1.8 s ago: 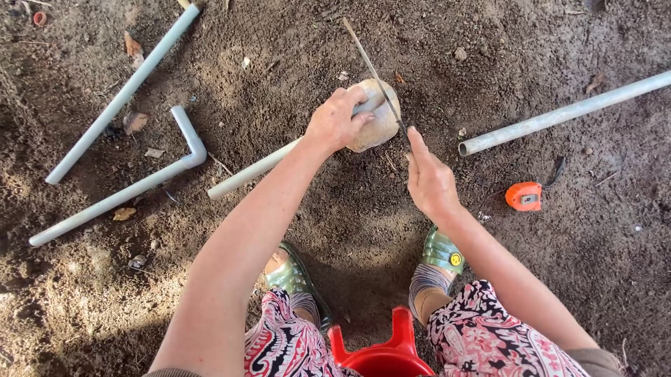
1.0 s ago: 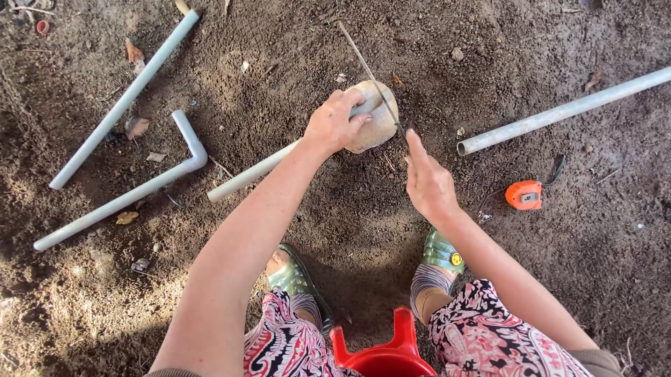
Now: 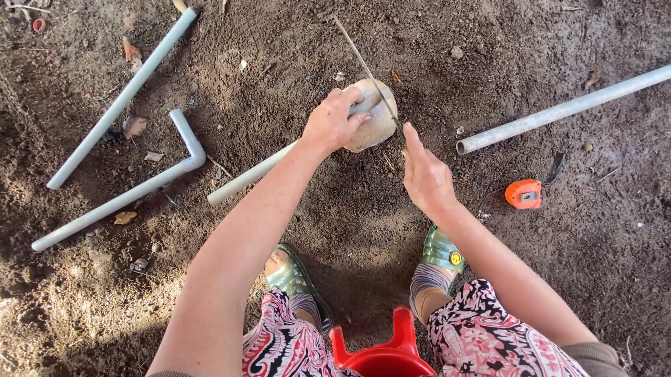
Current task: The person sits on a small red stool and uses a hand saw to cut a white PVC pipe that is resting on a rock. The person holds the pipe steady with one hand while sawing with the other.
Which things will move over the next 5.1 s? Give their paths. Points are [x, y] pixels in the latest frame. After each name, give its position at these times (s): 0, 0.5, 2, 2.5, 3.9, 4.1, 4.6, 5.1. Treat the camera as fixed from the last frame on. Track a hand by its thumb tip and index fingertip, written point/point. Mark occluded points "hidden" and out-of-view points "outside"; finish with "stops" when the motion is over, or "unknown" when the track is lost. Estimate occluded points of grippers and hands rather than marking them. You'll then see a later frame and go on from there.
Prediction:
hand saw with black handle: [381, 93] [377, 89] [373, 83] [373, 80] [386, 100] [386, 101] [389, 101] [390, 107]
left hand: [368, 117]/[360, 106] [368, 117]/[359, 105] [361, 125]/[340, 125] [363, 123]/[344, 129] [356, 117]/[335, 121] [357, 123]/[339, 128] [360, 119]/[342, 119] [363, 122]/[343, 122]
right hand: [407, 152]/[404, 125] [405, 147]/[400, 121] [403, 145]/[398, 114] [399, 142]/[397, 111] [415, 159]/[415, 133] [414, 161]/[413, 134] [417, 164]/[417, 137] [419, 168]/[418, 143]

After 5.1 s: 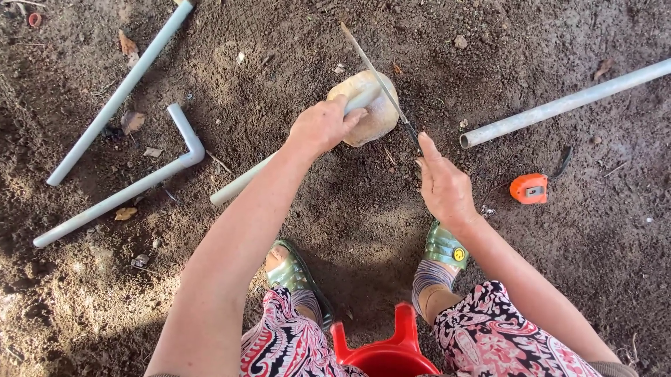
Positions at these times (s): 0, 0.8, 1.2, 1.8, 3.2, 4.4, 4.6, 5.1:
hand saw with black handle: [393, 101] [394, 103] [374, 72] [380, 82] [381, 84] [370, 67] [381, 83] [372, 69]
right hand: [422, 164]/[421, 138] [420, 165]/[418, 141] [403, 133]/[399, 107] [407, 142]/[403, 117] [409, 144]/[406, 118] [400, 127]/[397, 102] [411, 146]/[406, 119] [399, 130]/[397, 104]

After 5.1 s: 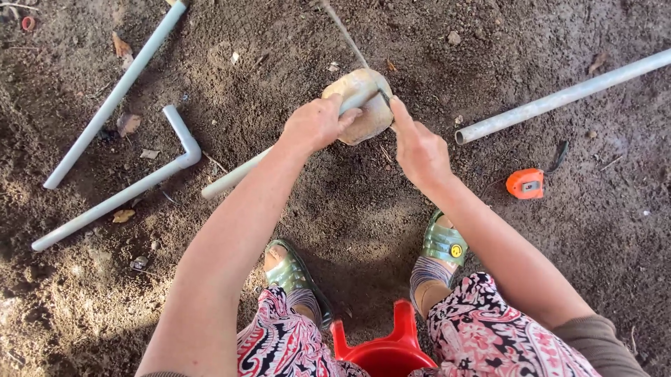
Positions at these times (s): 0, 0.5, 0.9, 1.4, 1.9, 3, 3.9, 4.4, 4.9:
hand saw with black handle: [365, 66] [369, 68] [371, 73] [384, 91] [391, 104] [392, 104] [362, 59] [374, 75] [388, 96]
right hand: [393, 127]/[391, 101] [394, 128]/[393, 102] [400, 135]/[399, 109] [412, 153]/[409, 126] [420, 167]/[418, 142] [421, 169]/[418, 142] [397, 113]/[393, 87] [404, 135]/[402, 109] [419, 157]/[417, 130]

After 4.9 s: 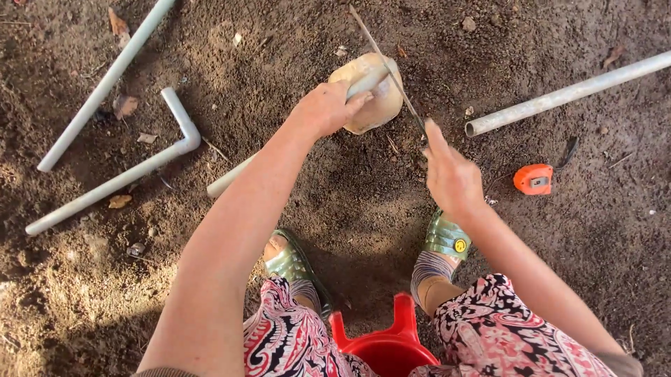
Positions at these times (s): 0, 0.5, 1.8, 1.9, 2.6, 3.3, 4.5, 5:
hand saw with black handle: [397, 85] [403, 96] [389, 70] [378, 51] [388, 68] [399, 89] [390, 65] [385, 52]
right hand: [426, 150]/[426, 122] [428, 162]/[429, 136] [418, 134]/[419, 106] [408, 110]/[408, 81] [411, 133]/[415, 103] [422, 157]/[427, 128] [410, 129]/[414, 102] [410, 107]/[409, 85]

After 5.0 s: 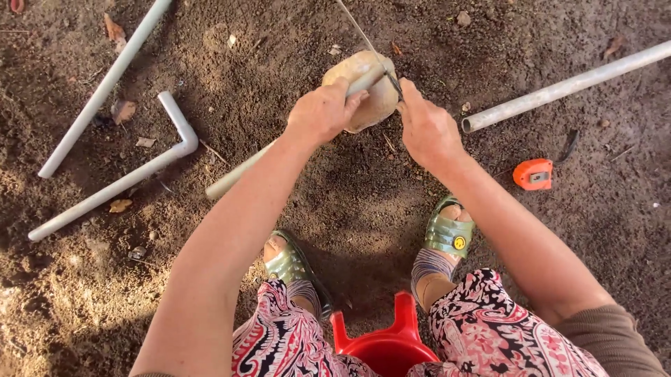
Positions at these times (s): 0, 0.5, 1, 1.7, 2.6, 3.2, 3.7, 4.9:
hand saw with black handle: [375, 51] [381, 65] [371, 55] [374, 60] [391, 94] [384, 82] [389, 94] [383, 80]
right hand: [402, 106]/[401, 84] [406, 123]/[405, 104] [397, 110]/[396, 87] [401, 113]/[400, 92] [418, 155]/[419, 133] [423, 148]/[414, 118] [426, 160]/[418, 134] [420, 145]/[411, 116]

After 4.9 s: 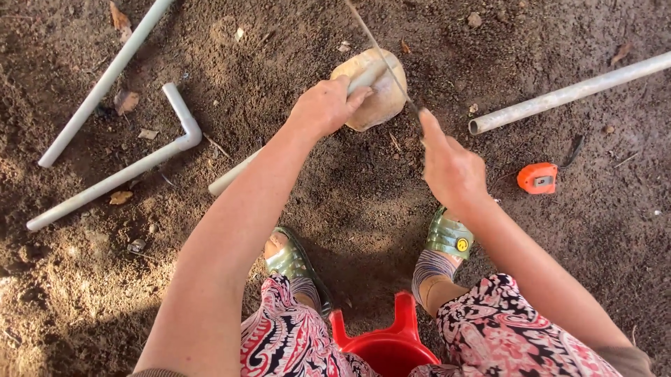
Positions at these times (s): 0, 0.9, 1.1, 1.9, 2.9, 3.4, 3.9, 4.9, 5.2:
hand saw with black handle: [394, 78] [395, 76] [390, 64] [379, 45] [405, 100] [409, 96] [390, 67] [387, 63] [404, 89]
left hand: [367, 92]/[351, 98] [366, 94]/[350, 97] [368, 91]/[352, 95] [369, 94]/[350, 96] [362, 103]/[345, 104] [356, 104]/[339, 105] [352, 105]/[332, 107] [353, 106]/[335, 111] [353, 105]/[337, 110]
right hand: [429, 145]/[422, 115] [425, 142]/[420, 117] [424, 127]/[418, 101] [411, 106]/[406, 75] [438, 165]/[437, 136] [438, 164]/[439, 131] [425, 133]/[419, 104] [423, 130]/[418, 101] [434, 150]/[428, 120]

